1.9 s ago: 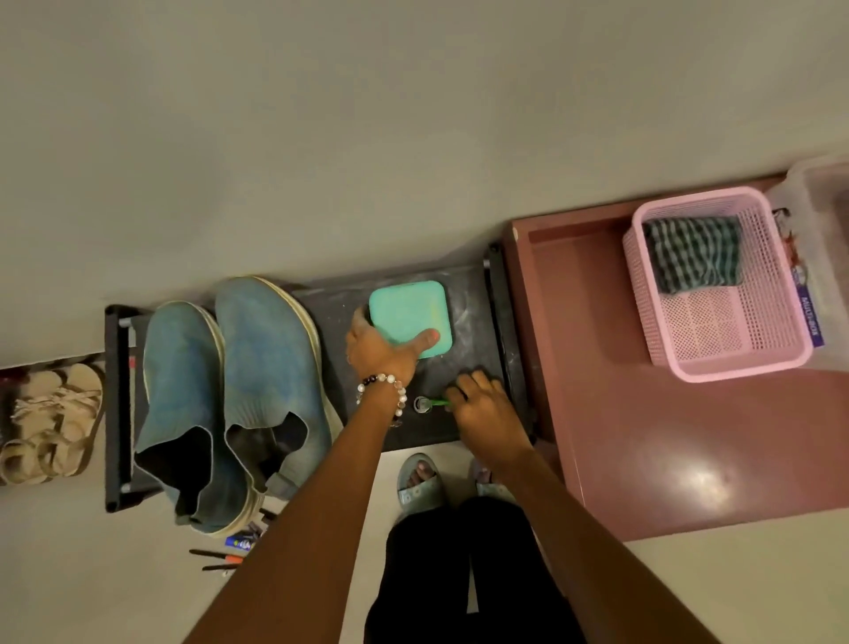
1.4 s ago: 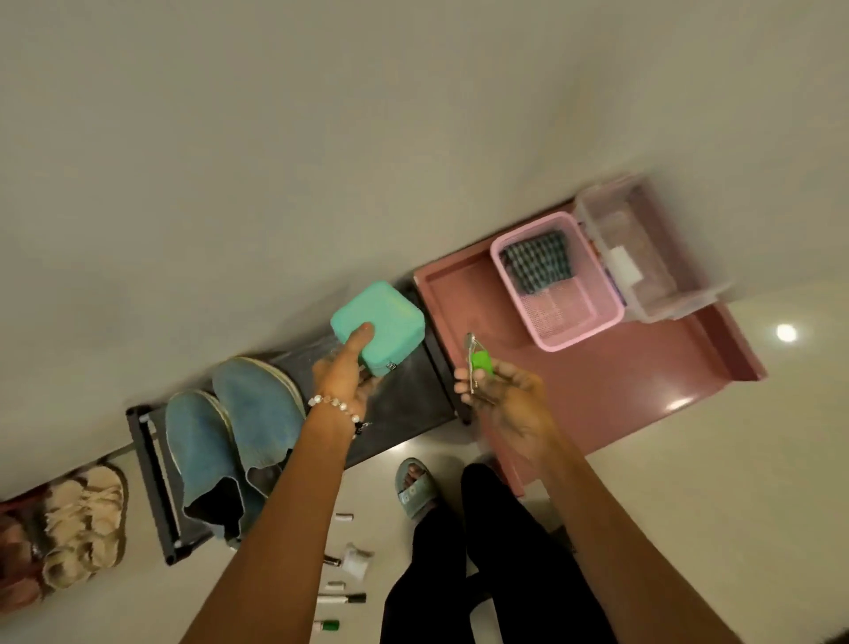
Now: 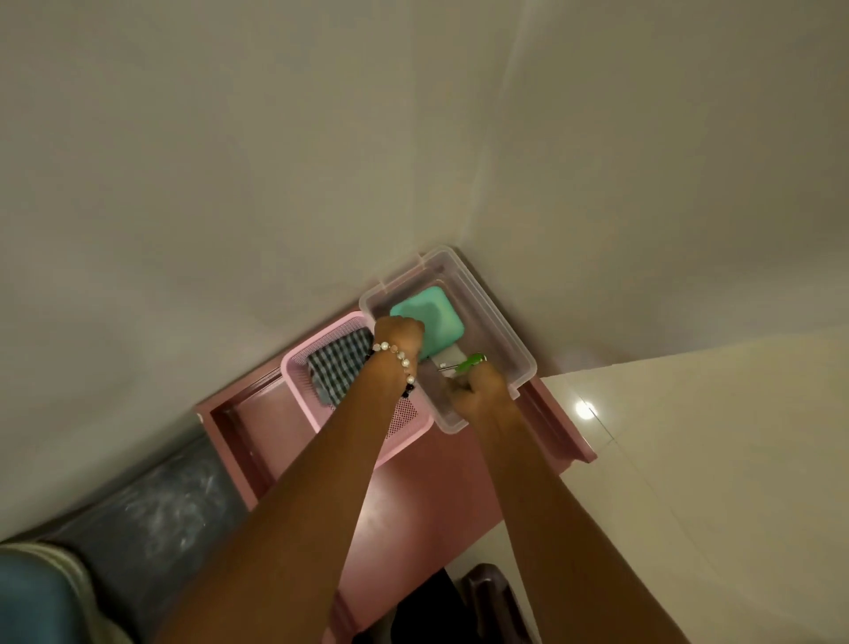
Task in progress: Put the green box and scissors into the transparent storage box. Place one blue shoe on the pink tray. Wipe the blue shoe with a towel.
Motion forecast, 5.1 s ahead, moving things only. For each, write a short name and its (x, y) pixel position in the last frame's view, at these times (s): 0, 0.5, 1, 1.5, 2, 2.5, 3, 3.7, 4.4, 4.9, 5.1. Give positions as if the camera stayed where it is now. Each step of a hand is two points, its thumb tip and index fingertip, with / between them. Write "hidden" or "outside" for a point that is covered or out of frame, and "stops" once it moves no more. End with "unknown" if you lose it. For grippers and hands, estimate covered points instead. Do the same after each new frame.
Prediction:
blue slip-on shoe: (46, 617) (46, 617) (46, 617) (33, 637) (53, 626) (296, 619) (434, 592) (399, 588) stops
checked towel: (340, 364) (340, 364) (340, 364) (340, 364) (340, 364) (340, 364) (340, 364) (340, 364) (337, 483) outside outside
left hand: (413, 327)/(409, 324) (135, 557)/(150, 530) outside outside outside outside outside/(351, 616) (287, 560)/(296, 545) (282, 552)/(271, 529) outside outside
right hand: (466, 365)/(462, 362) (311, 529)/(302, 498) outside outside/(83, 640) outside/(108, 617) outside (430, 626)/(423, 617) (364, 429)/(365, 408) (349, 495)/(353, 482) outside outside

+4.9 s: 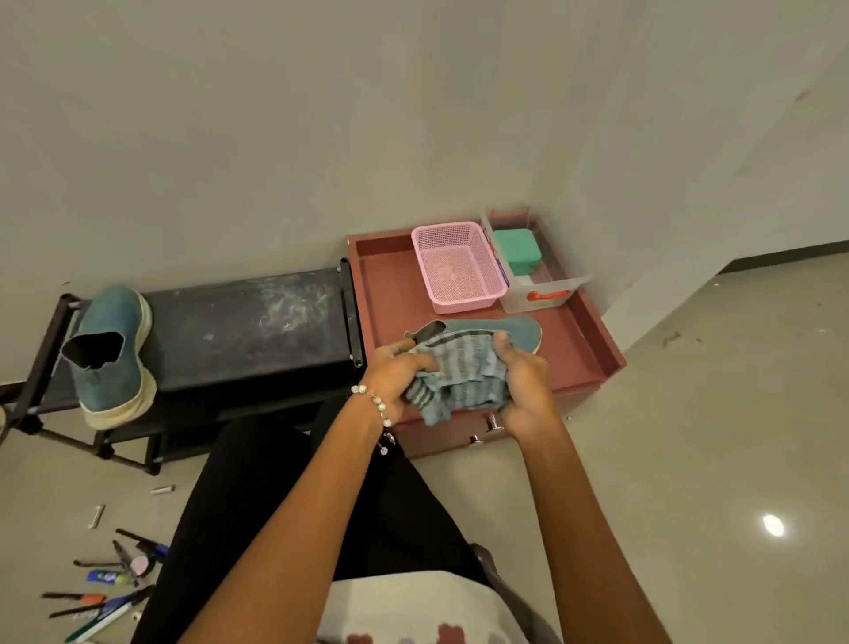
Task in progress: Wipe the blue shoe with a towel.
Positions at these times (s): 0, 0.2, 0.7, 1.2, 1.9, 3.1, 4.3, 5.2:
blue slip-on shoe: (472, 328) (472, 328) (472, 328) (472, 328) (472, 328) (468, 341) (468, 343) (459, 339)
checked towel: (459, 373) (464, 384) (503, 376) (486, 391) (517, 414) (495, 376) (459, 375) (494, 345)
left hand: (441, 368)/(441, 355) (437, 370)/(438, 368) (503, 410)/(488, 344) (467, 359)/(480, 369) (403, 340)/(414, 356) (403, 370)/(418, 332) (413, 381)/(415, 335) (389, 358)/(412, 315)
right hand: (492, 335)/(475, 349) (493, 338)/(481, 353) (498, 354)/(491, 354) (515, 378)/(496, 366) (539, 366)/(515, 374) (490, 418)/(478, 373) (431, 393)/(430, 367) (503, 339)/(504, 330)

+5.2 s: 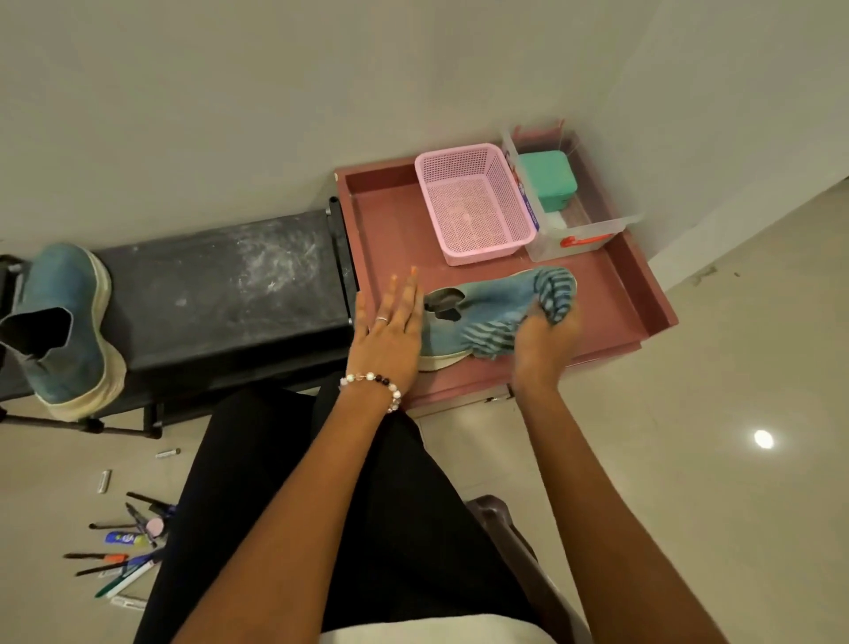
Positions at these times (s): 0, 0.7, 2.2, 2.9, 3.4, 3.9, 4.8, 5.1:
checked towel: (524, 312) (437, 351) (486, 349) (447, 334) (510, 367) (459, 338) stops
left hand: (395, 332)/(421, 278) (393, 350)/(410, 295) (425, 357)/(418, 291) (425, 350)/(428, 292) (422, 350)/(420, 290) (408, 345)/(424, 290) stops
right hand: (537, 305)/(537, 293) (412, 375)/(420, 326) (463, 372)/(460, 326) (437, 356)/(439, 315) (524, 396)/(498, 369) (452, 391)/(435, 346) (457, 376)/(441, 341) (428, 363)/(426, 355)

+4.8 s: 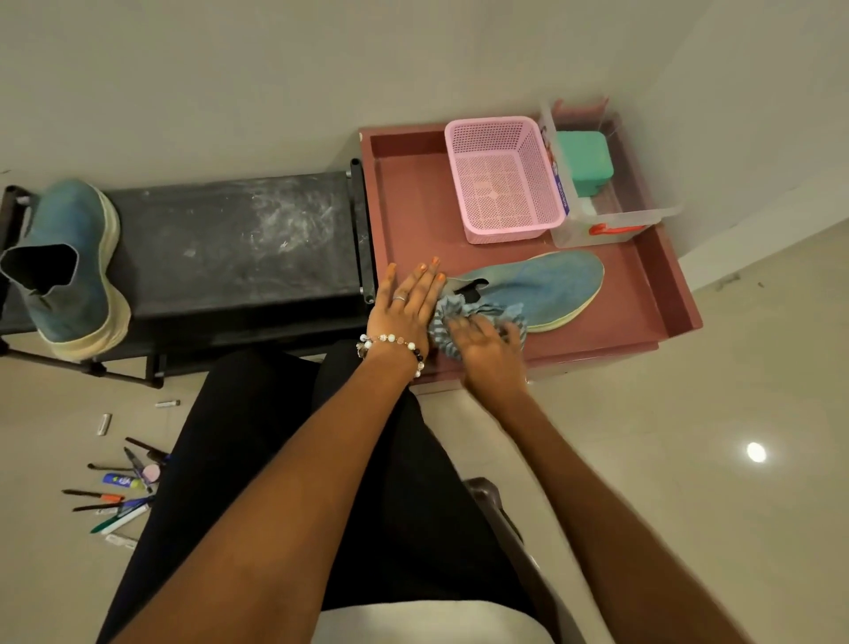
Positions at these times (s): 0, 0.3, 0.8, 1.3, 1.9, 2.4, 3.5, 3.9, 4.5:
blue slip-on shoe: (513, 292) (516, 291) (519, 293) (516, 299) (513, 298) (519, 306) (519, 307) (514, 299) (505, 310)
checked towel: (478, 324) (471, 324) (473, 332) (489, 336) (546, 328) (468, 335) (473, 336) (535, 338) (597, 333)
left hand: (424, 316)/(441, 265) (423, 322)/(437, 265) (424, 322)/(441, 268) (434, 328)/(440, 265) (442, 327)/(440, 263) (428, 324)/(442, 267) (427, 326)/(441, 267) (438, 326)/(440, 264) (458, 352)/(474, 315)
right hand: (466, 357)/(454, 320) (439, 340)/(437, 332) (444, 343)/(437, 341) (466, 338)/(462, 337) (532, 359)/(527, 326) (452, 353)/(433, 326) (483, 365)/(454, 319) (535, 380)/(507, 330) (570, 348)/(579, 308)

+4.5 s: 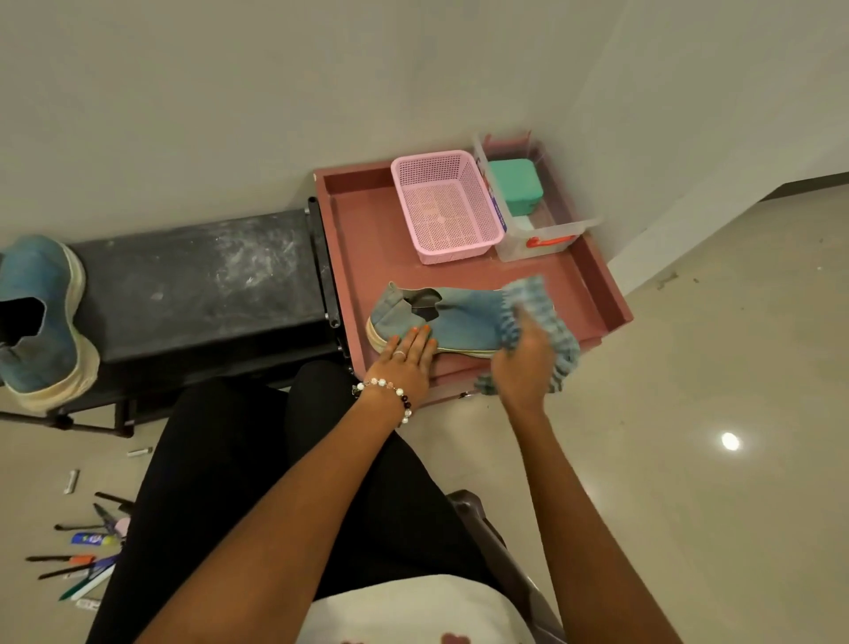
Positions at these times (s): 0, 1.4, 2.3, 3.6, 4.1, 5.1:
checked towel: (537, 332) (507, 353) (479, 352) (498, 342) (512, 342) (478, 349)
left hand: (419, 363)/(431, 328) (422, 386)/(422, 319) (417, 377)/(422, 320) (432, 356)/(436, 323) (423, 358)/(432, 318) (404, 358)/(408, 317)
right hand: (516, 348)/(520, 312) (469, 364)/(474, 337) (440, 355)/(446, 334) (488, 370)/(465, 322) (504, 363)/(473, 324) (459, 378)/(450, 336)

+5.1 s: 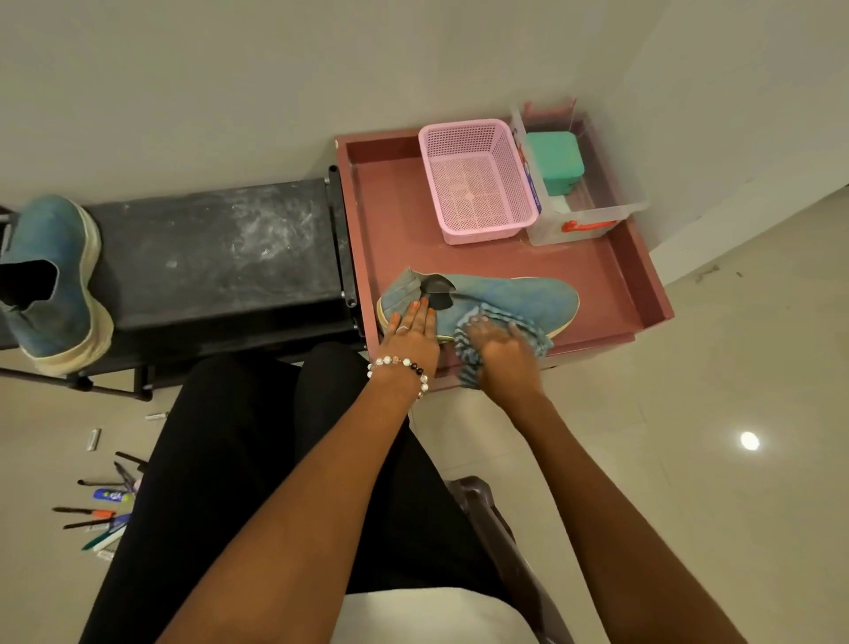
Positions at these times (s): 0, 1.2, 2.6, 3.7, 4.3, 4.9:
checked towel: (500, 340) (476, 338) (564, 342) (472, 355) (468, 342) (483, 351)
right hand: (479, 369)/(471, 324) (473, 344)/(458, 309) (561, 373)/(534, 339) (463, 373)/(450, 322) (450, 344)/(455, 327) (477, 361)/(456, 314)

